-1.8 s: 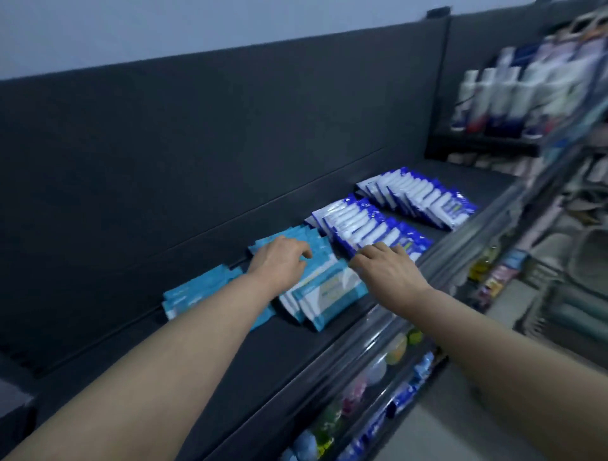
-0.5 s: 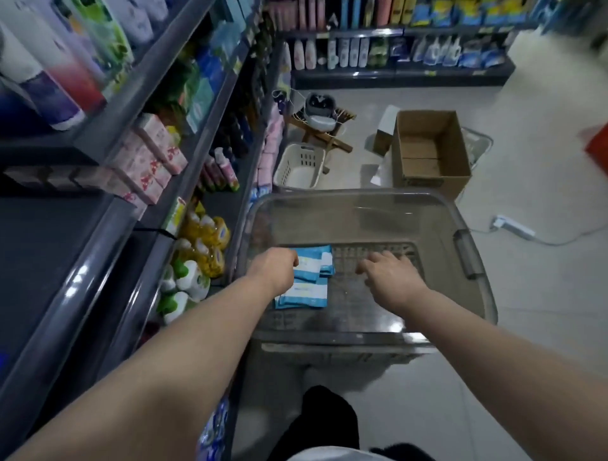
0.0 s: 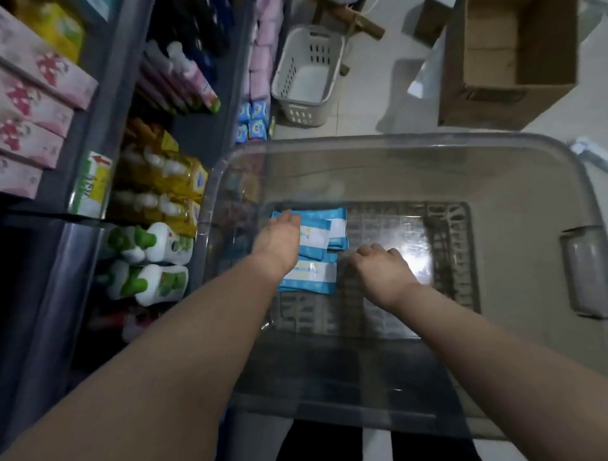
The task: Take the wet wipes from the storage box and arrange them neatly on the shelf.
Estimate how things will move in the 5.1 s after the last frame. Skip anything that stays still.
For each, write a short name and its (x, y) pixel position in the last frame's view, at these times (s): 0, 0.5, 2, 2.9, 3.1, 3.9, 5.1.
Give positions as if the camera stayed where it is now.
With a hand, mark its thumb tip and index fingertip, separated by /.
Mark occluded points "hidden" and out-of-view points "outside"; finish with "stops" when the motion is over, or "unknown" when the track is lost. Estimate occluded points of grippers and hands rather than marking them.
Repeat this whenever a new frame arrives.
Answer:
teal wet wipes pack: (309, 237) (307, 247) (267, 343) hidden hidden hidden hidden
teal wet wipes pack: (309, 274) (309, 274) (349, 324) hidden hidden hidden hidden
left hand: (282, 243)/(293, 216) (291, 242)/(295, 219) (253, 340)/(233, 280) unknown
right hand: (364, 268)/(348, 257) (347, 293)/(324, 273) (382, 337)/(328, 288) unknown

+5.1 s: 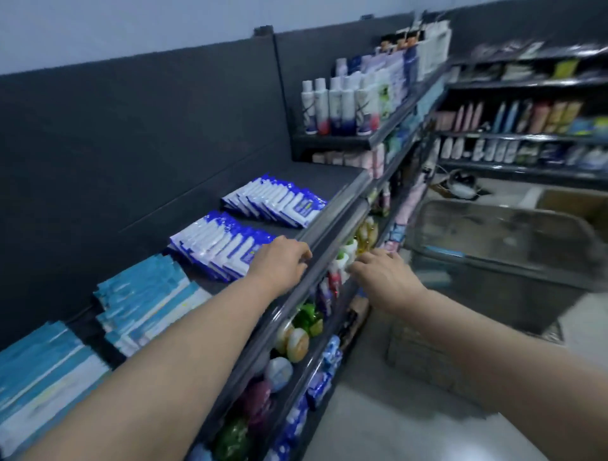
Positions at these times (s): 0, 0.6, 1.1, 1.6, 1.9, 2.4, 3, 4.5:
teal wet wipes pack: (448, 255) (448, 255) (448, 255) (440, 268) (436, 274) (436, 278) (430, 279) (444, 225)
teal wet wipes pack: hidden (445, 257) (445, 257) (441, 253) (435, 261) (438, 261) (455, 289) (479, 227)
left hand: (305, 261)/(309, 254) (478, 238)/(482, 234) (447, 235)/(448, 233) (430, 258)/(430, 258) (429, 267)/(427, 266) (427, 271)/(425, 270) (430, 276)/(426, 276) (439, 222)/(436, 208)
right hand: (361, 281)/(346, 268) (547, 261)/(526, 246) (506, 241)/(493, 237) (460, 252)/(452, 247) (454, 261)/(443, 253) (448, 265)/(431, 255) (463, 276)/(448, 267) (499, 224)/(482, 204)

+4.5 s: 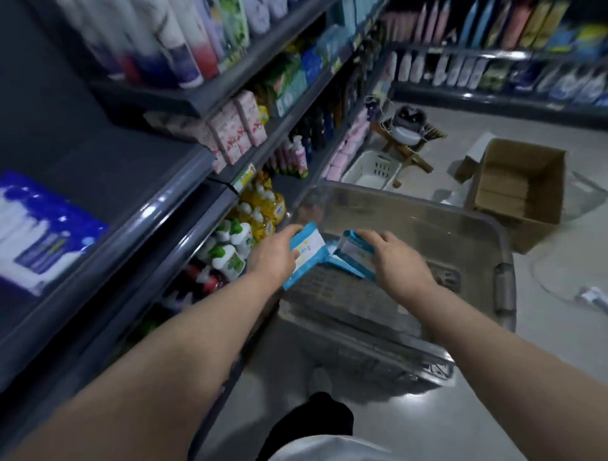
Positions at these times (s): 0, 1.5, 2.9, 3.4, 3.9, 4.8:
teal wet wipes pack: (304, 254) outside hidden hidden hidden hidden
teal wet wipes pack: (356, 253) outside hidden hidden hidden hidden
left hand: (297, 249)/(299, 223) outside outside outside/(158, 443) (310, 316)/(319, 307) (320, 260)/(324, 259)
right hand: (375, 261)/(356, 225) outside outside outside (392, 363)/(377, 337) (364, 262)/(360, 250)

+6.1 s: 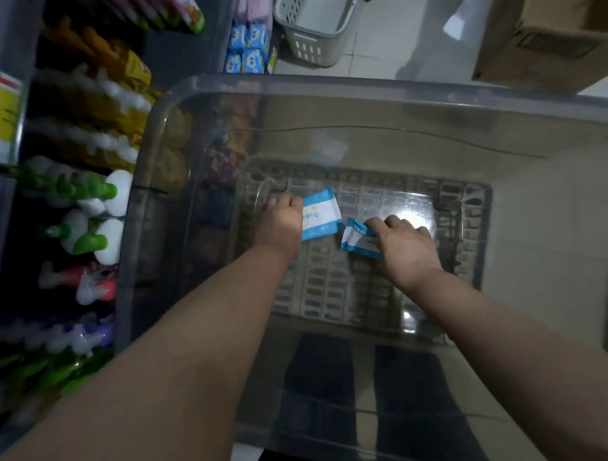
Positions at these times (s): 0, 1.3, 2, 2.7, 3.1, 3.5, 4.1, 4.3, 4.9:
teal wet wipes pack: (315, 215) outside hidden outside outside outside stops
teal wet wipes pack: (363, 239) outside hidden hidden outside outside outside outside outside
left hand: (292, 225)/(294, 204) outside unknown
right hand: (381, 250)/(368, 218) outside unknown

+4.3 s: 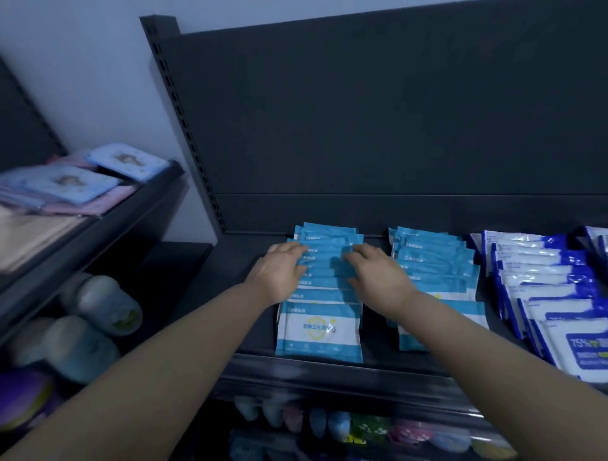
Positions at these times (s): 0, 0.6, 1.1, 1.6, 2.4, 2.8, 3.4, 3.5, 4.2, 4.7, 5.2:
left hand: (304, 264)/(305, 242) (302, 219)/(295, 233) (303, 222)/(303, 234) (303, 223)/(304, 227) (295, 229)/(298, 240) (299, 226)/(295, 227) (295, 236)/(292, 242) (289, 241)/(294, 241) (296, 239)/(300, 237) (309, 254)/(312, 250) (304, 266)/(288, 267)
right hand: (348, 275)/(343, 250) (332, 237)/(348, 230) (334, 225)/(347, 239) (332, 228)/(341, 227) (350, 231)/(353, 235) (351, 232)/(355, 224) (351, 237)/(362, 234) (350, 238)/(360, 237) (347, 243)/(357, 238) (347, 259)/(350, 248) (349, 277)/(357, 264)

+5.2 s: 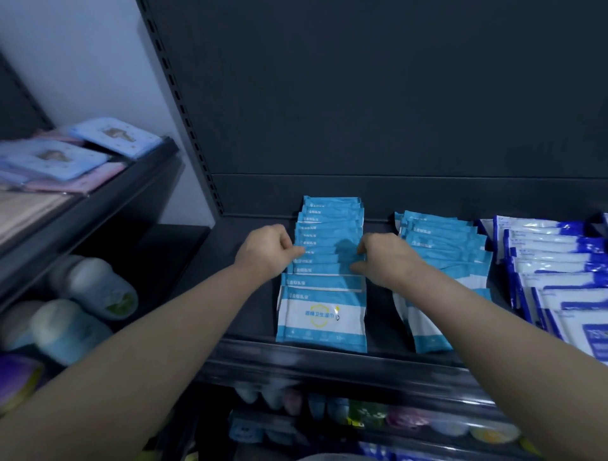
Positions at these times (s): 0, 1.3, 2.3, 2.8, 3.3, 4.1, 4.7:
row of teal wet wipes packs: (445, 270) (445, 270) (421, 282) (422, 293) (417, 289) stops
left hand: (306, 250)/(290, 251) (362, 252)/(368, 244) (416, 218)/(400, 209) (398, 215)/(392, 222) (386, 209)/(380, 203) (387, 203)/(393, 202) (423, 225)/(422, 222)
right hand: (354, 262)/(363, 249) (453, 273)/(422, 257) (463, 236)/(467, 215) (453, 220)/(451, 224) (458, 212)/(464, 200) (442, 214)/(443, 214) (449, 230)/(449, 228)

